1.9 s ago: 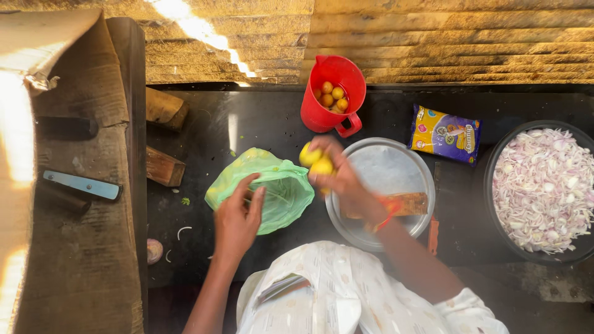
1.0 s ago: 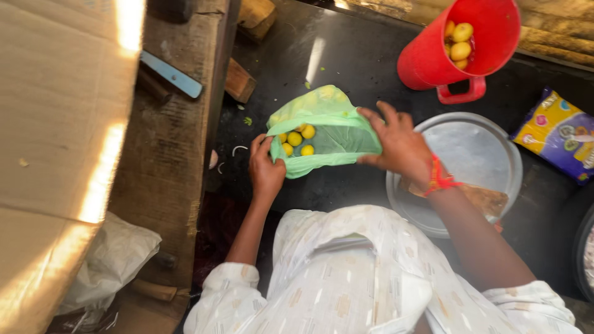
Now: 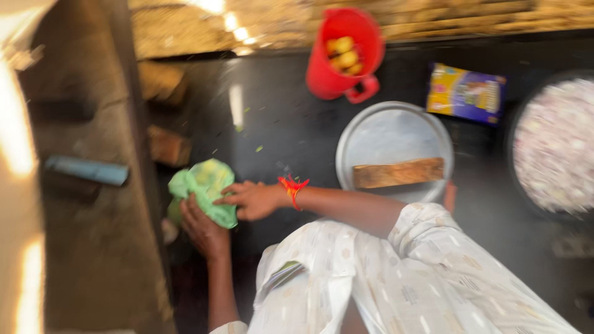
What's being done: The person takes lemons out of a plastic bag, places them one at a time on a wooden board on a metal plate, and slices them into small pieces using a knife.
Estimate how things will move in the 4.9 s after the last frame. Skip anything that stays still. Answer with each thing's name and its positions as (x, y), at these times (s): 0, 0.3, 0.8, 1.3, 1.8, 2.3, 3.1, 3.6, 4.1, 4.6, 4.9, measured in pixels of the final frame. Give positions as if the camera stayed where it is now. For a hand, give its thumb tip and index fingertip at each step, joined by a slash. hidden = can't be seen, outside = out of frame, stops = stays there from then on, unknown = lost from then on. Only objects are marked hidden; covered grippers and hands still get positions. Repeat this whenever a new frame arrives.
green plastic bag of lemons: (204, 188) (212, 193) (210, 190) (217, 202) stops
handful of yellow lemons: (343, 53) (343, 53) (343, 53) (348, 69) (308, 97) (308, 97) (308, 97) (309, 99) hidden hidden hidden
red plastic jug: (344, 54) (344, 54) (358, 55) (341, 65) (301, 92) (301, 92) (301, 92) (310, 96) (322, 99) stops
knife with orange handle: (449, 181) (449, 181) (449, 181) (449, 181) (449, 181) (444, 178) (479, 179) (460, 173) (450, 190) (461, 197) (468, 203)
left hand: (223, 208)/(195, 194) (206, 210)/(199, 203) (216, 212)/(192, 183) (294, 159)/(291, 138) (290, 150)/(292, 133) (345, 138)/(319, 103) (342, 141)/(302, 121) (304, 133)/(300, 103) (283, 100)/(283, 97) (297, 88)/(302, 89) (305, 89)/(307, 88)
right hand: (244, 212)/(216, 202) (321, 173)/(316, 165) (366, 90)/(402, 72) (339, 110)/(346, 113) (406, 151)/(415, 137) (440, 210)/(455, 208) (450, 218)/(450, 216) (438, 217)/(434, 216) (433, 231)/(429, 227) (450, 246)/(443, 249) (456, 251)/(446, 257)

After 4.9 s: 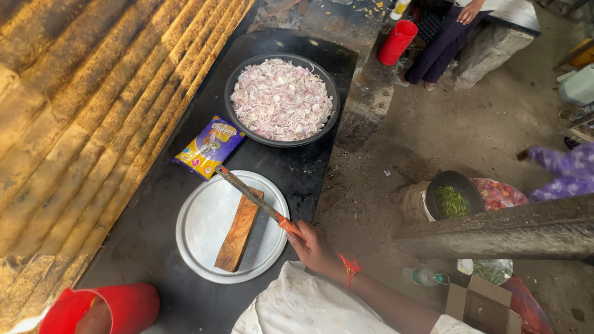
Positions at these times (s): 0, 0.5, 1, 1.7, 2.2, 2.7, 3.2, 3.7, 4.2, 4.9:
knife with orange handle: (260, 202) (262, 208) (256, 212) (259, 225) (255, 226) (256, 219) (249, 227) (250, 229) (252, 224) (254, 225)
small yellow-green lemon: hidden hidden hidden hidden (134, 302) (212, 248) (223, 238) stops
left hand: (134, 288)/(137, 283) (120, 300)/(119, 298) (108, 316)/(107, 306) (89, 310)/(80, 314) (148, 305)/(134, 289) (218, 255)/(211, 241) (228, 243)/(220, 233) stops
right hand: (287, 233)/(295, 238) (292, 238)/(295, 240) (287, 245)/(288, 244) (286, 248)/(283, 249) (283, 246)/(281, 254) (285, 246)/(283, 254) (280, 256)/(280, 251) stops

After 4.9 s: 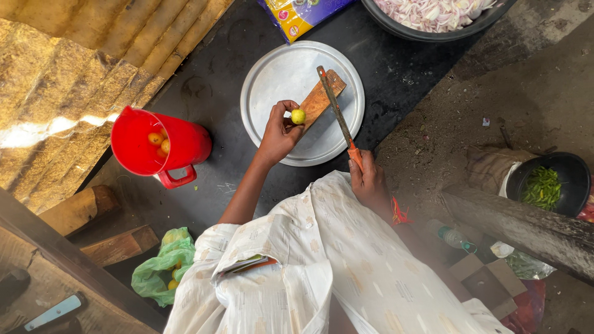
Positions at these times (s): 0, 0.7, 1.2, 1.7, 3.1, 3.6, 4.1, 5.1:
knife with orange handle: (339, 116) (328, 126) (319, 133) (325, 140) (311, 104) (320, 139) (307, 123) (297, 148)
small yellow-green lemon: (298, 116) (301, 117) (300, 116) (300, 116) (297, 110) (299, 115) (297, 112) (307, 100)
left hand: (303, 125)/(297, 110) (305, 125)/(297, 114) (305, 122)/(296, 112) (304, 122)/(296, 115) (300, 118)/(290, 107) (300, 123)/(294, 113) (298, 120)/(290, 111) (315, 110)/(304, 92)
right hand: (351, 161)/(353, 155) (346, 166)/(349, 159) (338, 171)/(343, 164) (340, 168)/(352, 169) (330, 143)/(337, 144) (339, 171)/(350, 173) (323, 152)/(333, 153) (324, 170)/(333, 169)

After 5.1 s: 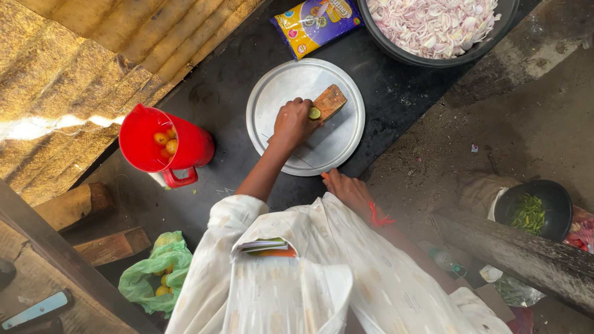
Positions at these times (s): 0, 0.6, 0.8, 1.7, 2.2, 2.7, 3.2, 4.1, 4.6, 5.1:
knife with orange handle: (301, 159) (325, 115) (329, 108) (327, 144) (310, 128) (313, 117) (316, 129) (335, 133) (345, 135) (353, 138)
small yellow-green lemon: (314, 113) (295, 121) (300, 124) (306, 124) (303, 116) (300, 113) (303, 115) (298, 95) stops
left hand: (320, 123)/(311, 105) (303, 129)/(296, 113) (305, 135)/(297, 119) (309, 131)/(301, 121) (305, 126)/(297, 115) (293, 144)/(274, 110) (281, 155)/(271, 132) (175, 150)/(175, 134) (183, 139)/(179, 126) (182, 141)/(180, 134)
right hand: (325, 181)/(334, 181) (351, 139)/(361, 142) (351, 143)/(360, 144) (345, 174)/(354, 181) (324, 158)/(334, 161) (332, 155)/(339, 158) (341, 146)/(351, 150) (357, 171)/(356, 168) (365, 177)/(365, 167) (370, 176)/(372, 176)

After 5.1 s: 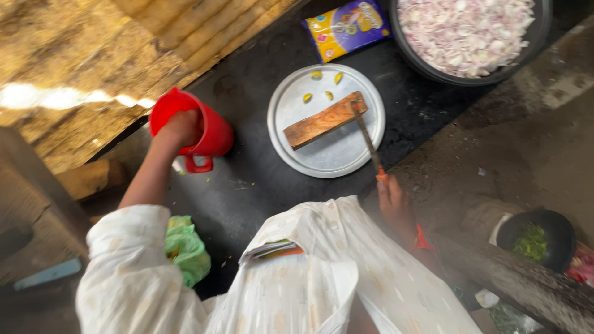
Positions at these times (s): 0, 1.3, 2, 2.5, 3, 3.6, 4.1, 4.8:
knife with orange handle: (368, 144) (371, 146) (371, 148) (369, 145) (360, 142) (347, 151) (349, 141) (334, 125)
small yellow lemon: hidden (185, 124) (190, 118) (259, 115) (325, 115) (331, 120) stops
left hand: (199, 129)/(197, 122) (198, 137)/(186, 117) (199, 129)/(190, 107) (262, 124)/(257, 105) (326, 123)/(326, 106) (333, 129)/(326, 115) (333, 128)/(328, 120) (333, 124)/(327, 110)
right hand: (382, 183)/(383, 184) (383, 186)/(382, 187) (382, 188)/(382, 190) (379, 185)/(380, 185) (368, 184)/(371, 181) (359, 182)/(364, 185) (363, 171)/(368, 179) (343, 154)/(352, 160)

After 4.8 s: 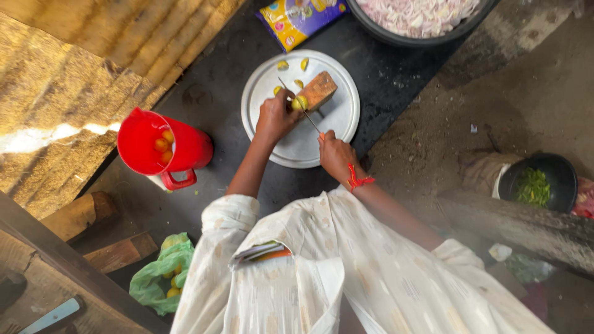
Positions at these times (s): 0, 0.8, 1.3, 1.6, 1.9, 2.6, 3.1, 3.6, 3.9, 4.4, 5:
knife with orange handle: (304, 111) (305, 115) (307, 129) (295, 115) (289, 112) (288, 149) (295, 135) (294, 137) (312, 121) (308, 110) (322, 121)
small yellow lemon: (299, 103) (286, 106) (287, 107) (289, 106) (287, 107) (296, 100) (310, 95) (305, 90) (286, 89) (285, 102) (286, 109)
left hand: (302, 111)/(293, 98) (287, 114)/(277, 103) (289, 116)/(281, 105) (289, 115)/(281, 104) (286, 115)/(278, 103) (282, 101)/(271, 80) (307, 106)/(302, 90) (313, 101)/(310, 80) (294, 103)/(288, 82) (287, 115)/(282, 92) (291, 119)/(282, 102)
right hand: (319, 139)/(329, 144) (320, 145)/(330, 150) (326, 157)/(336, 162) (310, 143)/(320, 148) (306, 140)/(317, 143) (312, 163)/(322, 165) (319, 155)/(329, 156) (320, 155)/(330, 156) (329, 134)/(340, 138) (330, 137)/(339, 143) (341, 152)/(348, 159)

